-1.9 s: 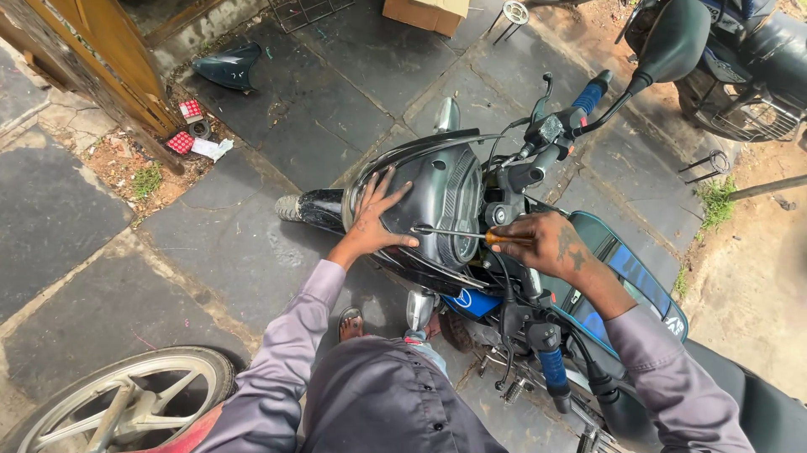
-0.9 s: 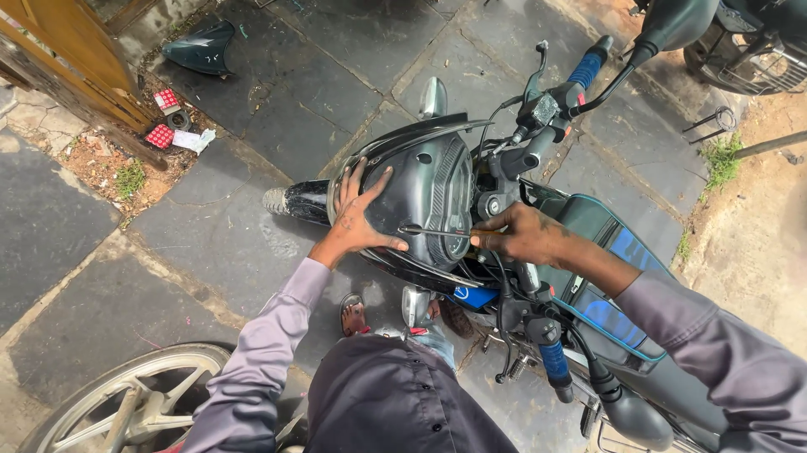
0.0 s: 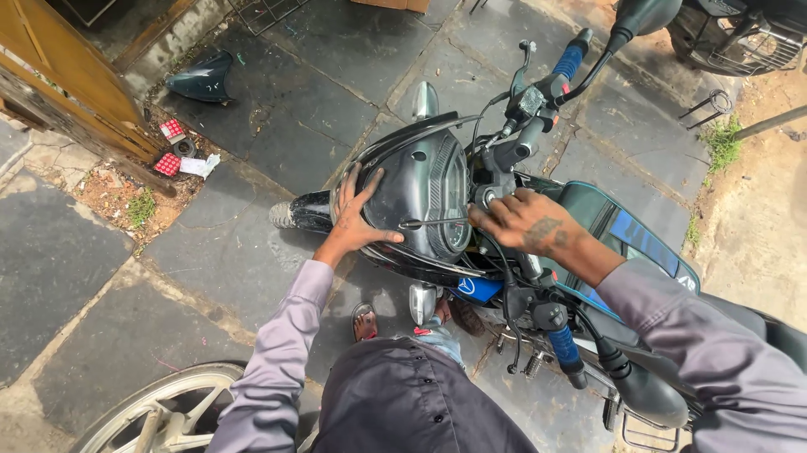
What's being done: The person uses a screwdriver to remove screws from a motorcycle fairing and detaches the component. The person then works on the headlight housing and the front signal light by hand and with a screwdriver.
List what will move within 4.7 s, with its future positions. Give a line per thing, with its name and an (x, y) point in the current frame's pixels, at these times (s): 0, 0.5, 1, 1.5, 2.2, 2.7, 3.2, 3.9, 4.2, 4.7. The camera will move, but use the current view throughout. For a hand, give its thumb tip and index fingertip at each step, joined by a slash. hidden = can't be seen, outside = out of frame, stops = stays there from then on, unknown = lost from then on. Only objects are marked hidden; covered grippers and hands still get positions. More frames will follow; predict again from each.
orange-handled screwdriver: (468, 219) (484, 216) (485, 215) (481, 207) (486, 211) (477, 209) stops
left hand: (400, 245)/(382, 172) (470, 215)/(480, 198) (475, 234)/(479, 203) (486, 229)/(484, 202) (480, 225)/(484, 199) (392, 230)/(423, 159) stops
right hand: (495, 226)/(478, 207) (572, 167)/(533, 184) (565, 168)/(534, 181) (500, 171)/(506, 185) (498, 212)/(502, 203) (494, 196)/(501, 193) (499, 205)/(506, 209) (493, 208)/(500, 203) (492, 216)/(496, 195) (492, 208)/(495, 200)

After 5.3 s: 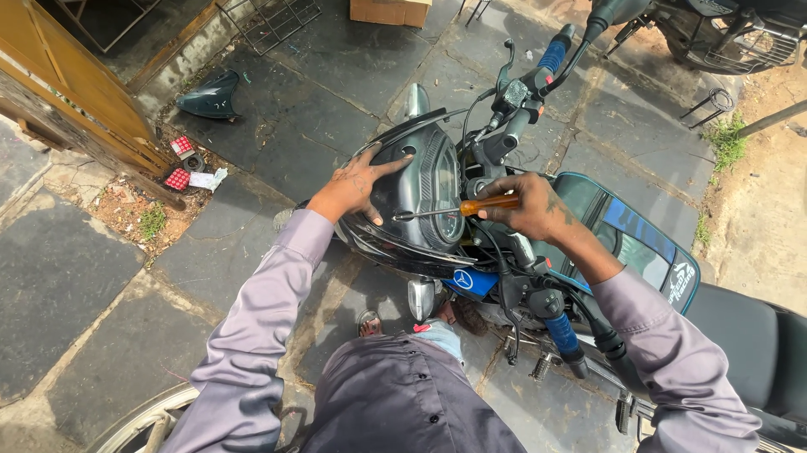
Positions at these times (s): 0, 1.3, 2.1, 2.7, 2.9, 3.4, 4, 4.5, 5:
left hand: (374, 228)/(411, 157) (377, 227)/(407, 154) (373, 229)/(416, 159) (378, 206)/(423, 159) (387, 182)/(423, 159) (389, 183)/(423, 158) (385, 184)/(424, 160) (387, 185)/(425, 159) (384, 199)/(425, 159)

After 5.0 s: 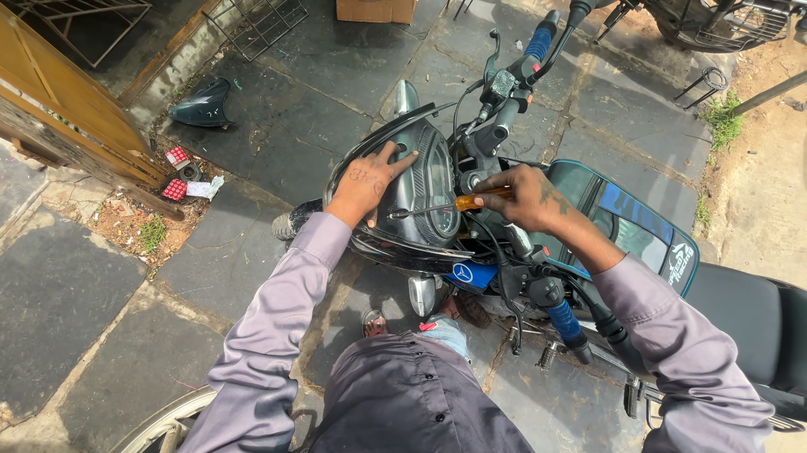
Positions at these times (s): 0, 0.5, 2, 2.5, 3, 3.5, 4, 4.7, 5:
orange-handled screwdriver: (459, 203) (458, 198) (460, 209) (458, 202) (460, 205) (462, 211) (461, 218) (555, 276) (566, 324)
left hand: (377, 195)/(416, 152) (379, 188)/(416, 150) (373, 205)/(416, 151) (378, 191)/(414, 153) (380, 187)/(415, 150) (393, 237)/(387, 208) (404, 246)/(388, 217) (467, 272)/(395, 225) (462, 267)/(393, 216)
right hand: (474, 198)/(477, 192) (478, 203)/(479, 185) (477, 206)/(488, 200) (475, 200)/(480, 190) (474, 205)/(483, 188) (478, 215)/(483, 199) (475, 219)/(479, 205) (537, 292)/(563, 286) (557, 328)/(570, 327)

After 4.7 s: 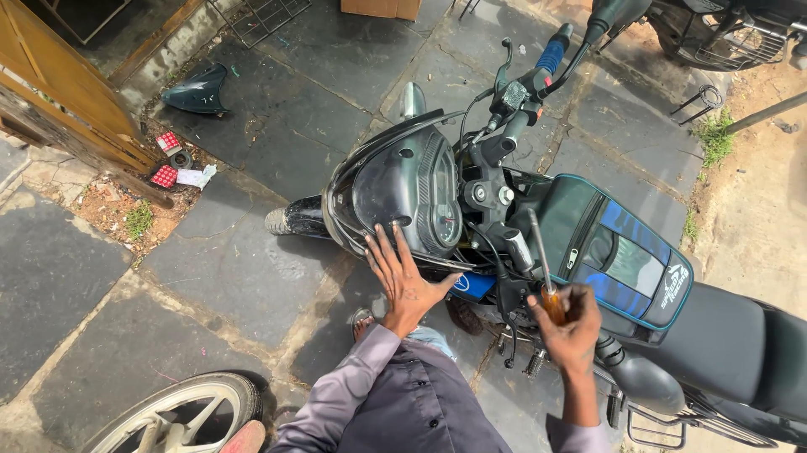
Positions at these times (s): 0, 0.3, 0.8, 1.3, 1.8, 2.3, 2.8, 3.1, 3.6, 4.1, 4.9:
orange-handled screwdriver: (549, 284) (555, 331) (534, 336) (426, 261) (419, 272) (469, 289) (505, 301) (474, 293) (464, 296) (443, 294) (409, 278)
motorcycle handlebar with black headlight fairing: (483, 193) (489, 186) (508, 165) (456, 140) (421, 144) (479, 139) (482, 165) (490, 172) (484, 174) (482, 192) (490, 190)
left hand: (462, 276)/(393, 226) (457, 271)/(391, 216) (433, 226)/(404, 138) (275, 90)/outside (160, 119)/outside (371, 148)/(365, 64) (377, 199)/(366, 177) (362, 210)/(360, 209) (383, 238)/(374, 226) (377, 251)/(365, 235) (379, 245)/(372, 220)
right hand: (530, 299)/(556, 295) (546, 334)/(559, 334) (521, 332)/(527, 330) (408, 267)/(430, 278) (392, 265)/(407, 275) (407, 283)/(423, 274) (501, 321)/(503, 308) (479, 309)/(475, 295) (471, 312)/(468, 295) (445, 305)/(448, 288) (407, 288)/(411, 277)

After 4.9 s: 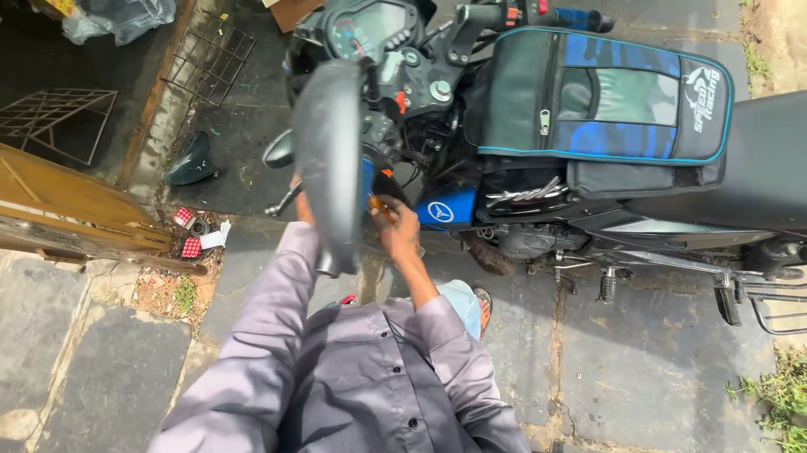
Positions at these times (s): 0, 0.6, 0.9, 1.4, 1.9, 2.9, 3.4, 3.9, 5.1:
orange-handled screwdriver: (376, 203) (358, 216) (371, 234) (379, 210) (317, 203) (307, 177) (306, 174) (306, 182) (315, 175)
motorcycle handlebar with black headlight fairing: (415, 63) (436, 56) (456, 63) stops
round black horn: hidden (343, 158) (347, 151) (362, 159) (360, 153) (348, 161) (347, 158) (339, 164) (339, 158)
left hand: (331, 183)/(311, 159) (358, 172)/(344, 148) (357, 157)/(352, 149) (355, 165)/(359, 174) (344, 159)/(348, 165) (326, 155)/(336, 181) (323, 153)/(336, 179) (306, 126)/(328, 137) (325, 141)/(334, 150)
right hand: (377, 213)/(380, 202) (353, 226)/(366, 215) (367, 244)/(380, 234) (372, 218)/(386, 212) (310, 214)/(330, 207) (298, 182)/(319, 172) (297, 181)/(317, 172) (302, 189)/(306, 181) (309, 183)/(319, 185)

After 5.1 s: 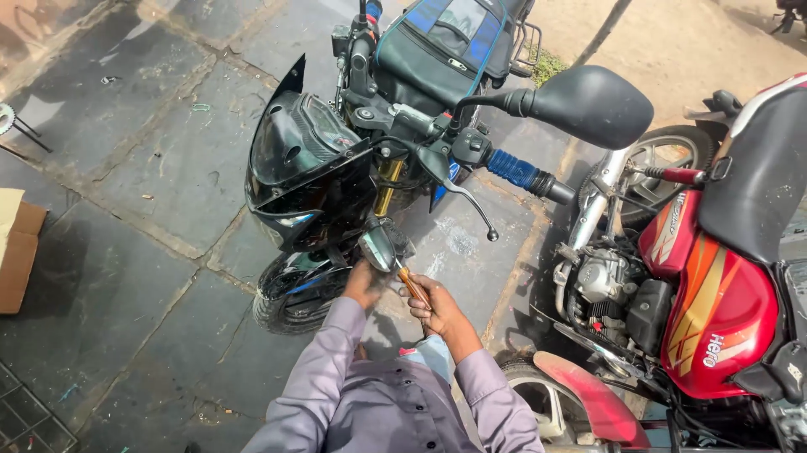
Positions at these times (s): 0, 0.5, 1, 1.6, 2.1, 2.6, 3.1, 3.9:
left hand: (375, 252)/(384, 247) (398, 261)/(399, 252) (392, 263)/(393, 253) (387, 259)/(390, 246) (400, 263)/(401, 253) (409, 267)/(408, 262) (411, 269)/(413, 264) (390, 221)/(393, 219)

